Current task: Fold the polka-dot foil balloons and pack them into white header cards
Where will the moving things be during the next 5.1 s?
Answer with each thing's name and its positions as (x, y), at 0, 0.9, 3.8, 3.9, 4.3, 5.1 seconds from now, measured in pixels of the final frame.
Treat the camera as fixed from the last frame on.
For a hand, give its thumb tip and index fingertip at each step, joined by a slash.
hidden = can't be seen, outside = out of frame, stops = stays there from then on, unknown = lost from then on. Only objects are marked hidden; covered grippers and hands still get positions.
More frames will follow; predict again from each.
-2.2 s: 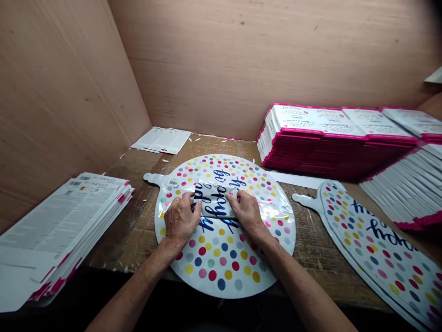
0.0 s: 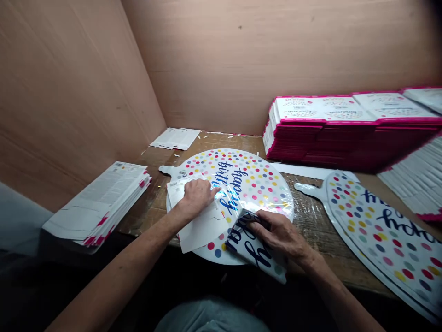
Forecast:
polka-dot foil balloon: (256, 245) (220, 244) hidden hidden hidden hidden
white header card: (198, 216) (186, 195) (247, 194) (249, 195) (259, 202) (268, 225)
left hand: (216, 189)/(205, 193) (193, 217)/(196, 223) unknown
right hand: (252, 223)/(258, 230) (217, 220)/(220, 217) (226, 219)/(227, 213) (228, 223)/(230, 212) (247, 252)/(239, 241) (262, 244)/(267, 244)

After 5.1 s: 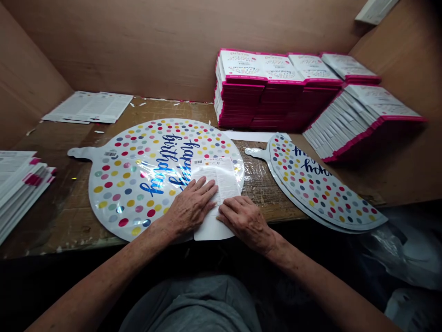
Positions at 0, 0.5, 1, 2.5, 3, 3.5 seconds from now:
white header card: (215, 196) (220, 195) (218, 188) (74, 108) (80, 106) (64, 109)
left hand: (214, 202)/(219, 190) (217, 204)/(221, 192) (211, 221)/(210, 225) (70, 117)/(75, 120) (119, 115)/(97, 107) (88, 122)/(87, 132)
right hand: (215, 215)/(220, 213) (232, 243)/(232, 231) (228, 220)/(225, 221) (129, 245)/(116, 235) unknown

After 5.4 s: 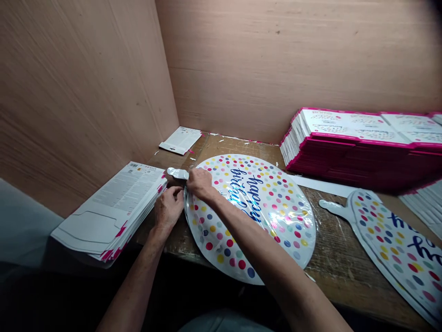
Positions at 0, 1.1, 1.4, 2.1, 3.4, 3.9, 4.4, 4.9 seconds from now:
polka-dot foil balloon: (247, 207) (239, 210) (259, 211) (271, 209) (257, 180) (254, 179) (277, 199) (244, 213)
left hand: (181, 192)/(183, 190) (193, 191)/(190, 185) (253, 301)/(250, 288) (299, 233)/(268, 246) (237, 180)/(227, 169) (251, 185)/(241, 172) (262, 202)/(259, 183) (224, 220)/(234, 211)

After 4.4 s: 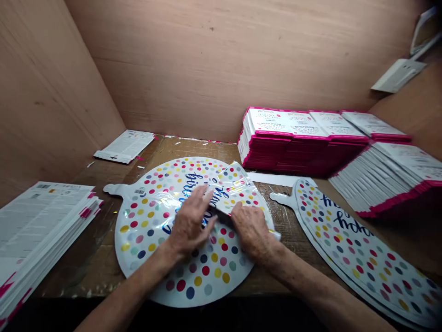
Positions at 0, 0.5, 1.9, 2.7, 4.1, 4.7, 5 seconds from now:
polka-dot foil balloon: (236, 201) (203, 225) (201, 206) (204, 197) (222, 251) (200, 268) (199, 267)
white header card: (28, 231) (28, 231) (28, 231) (28, 231) (92, 219) (165, 211) (160, 210)
left hand: (214, 210)/(211, 189) (171, 239)/(184, 226) (179, 220)/(183, 221) (188, 197)/(183, 198) (114, 214)/(110, 215) (175, 246)/(169, 238) (166, 243)/(168, 248)
right hand: (240, 222)/(234, 213) (226, 236)/(212, 226) (216, 208)/(210, 208) (200, 190)/(206, 185) (216, 228)/(221, 234) (196, 241)/(204, 247) (193, 240)/(202, 243)

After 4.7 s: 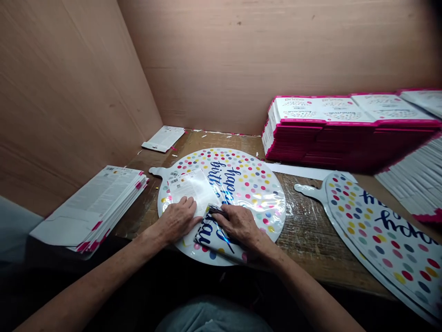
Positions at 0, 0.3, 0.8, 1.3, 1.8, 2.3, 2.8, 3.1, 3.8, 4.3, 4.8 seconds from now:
polka-dot foil balloon: (220, 236) (218, 236) (229, 227) (225, 208) (224, 220) hidden hidden hidden hidden hidden hidden
white header card: (191, 191) (187, 190) (196, 185) (203, 177) (214, 182) (223, 187) (247, 219) (253, 224) (260, 226) (255, 218) (269, 221)
left hand: (199, 217)/(195, 211) (192, 213)/(194, 219) (199, 207)/(201, 212) (209, 195)/(204, 193) (193, 184)/(228, 187) (210, 191)/(227, 190) (240, 210)/(239, 198) (249, 222)/(253, 211) (257, 229)/(262, 216) (251, 259)/(251, 255) (252, 233)/(240, 216)
right hand: (217, 214)/(223, 221) (214, 214)/(222, 219) (222, 201)/(227, 201) (223, 219)/(234, 188) (233, 239)/(222, 222) unknown

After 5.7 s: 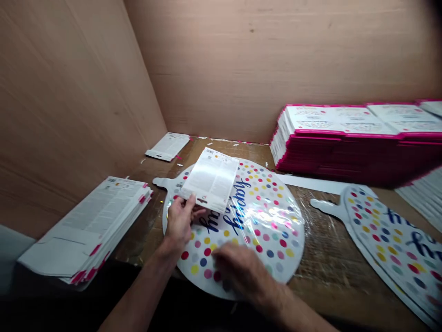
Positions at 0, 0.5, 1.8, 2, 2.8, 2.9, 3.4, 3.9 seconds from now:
white header card: (211, 179) (167, 143) (166, 148) stops
polka-dot foil balloon: (233, 217) (233, 217) (211, 207) (196, 214) (219, 212) (226, 215) (232, 220) (234, 218)
left hand: (197, 191)/(194, 198) (166, 153)/(164, 154) (184, 220)/(186, 224) (184, 217)/(186, 220) (171, 199)/(177, 194) (171, 196)/(177, 192) (171, 191)/(173, 195) (171, 189)/(172, 195)

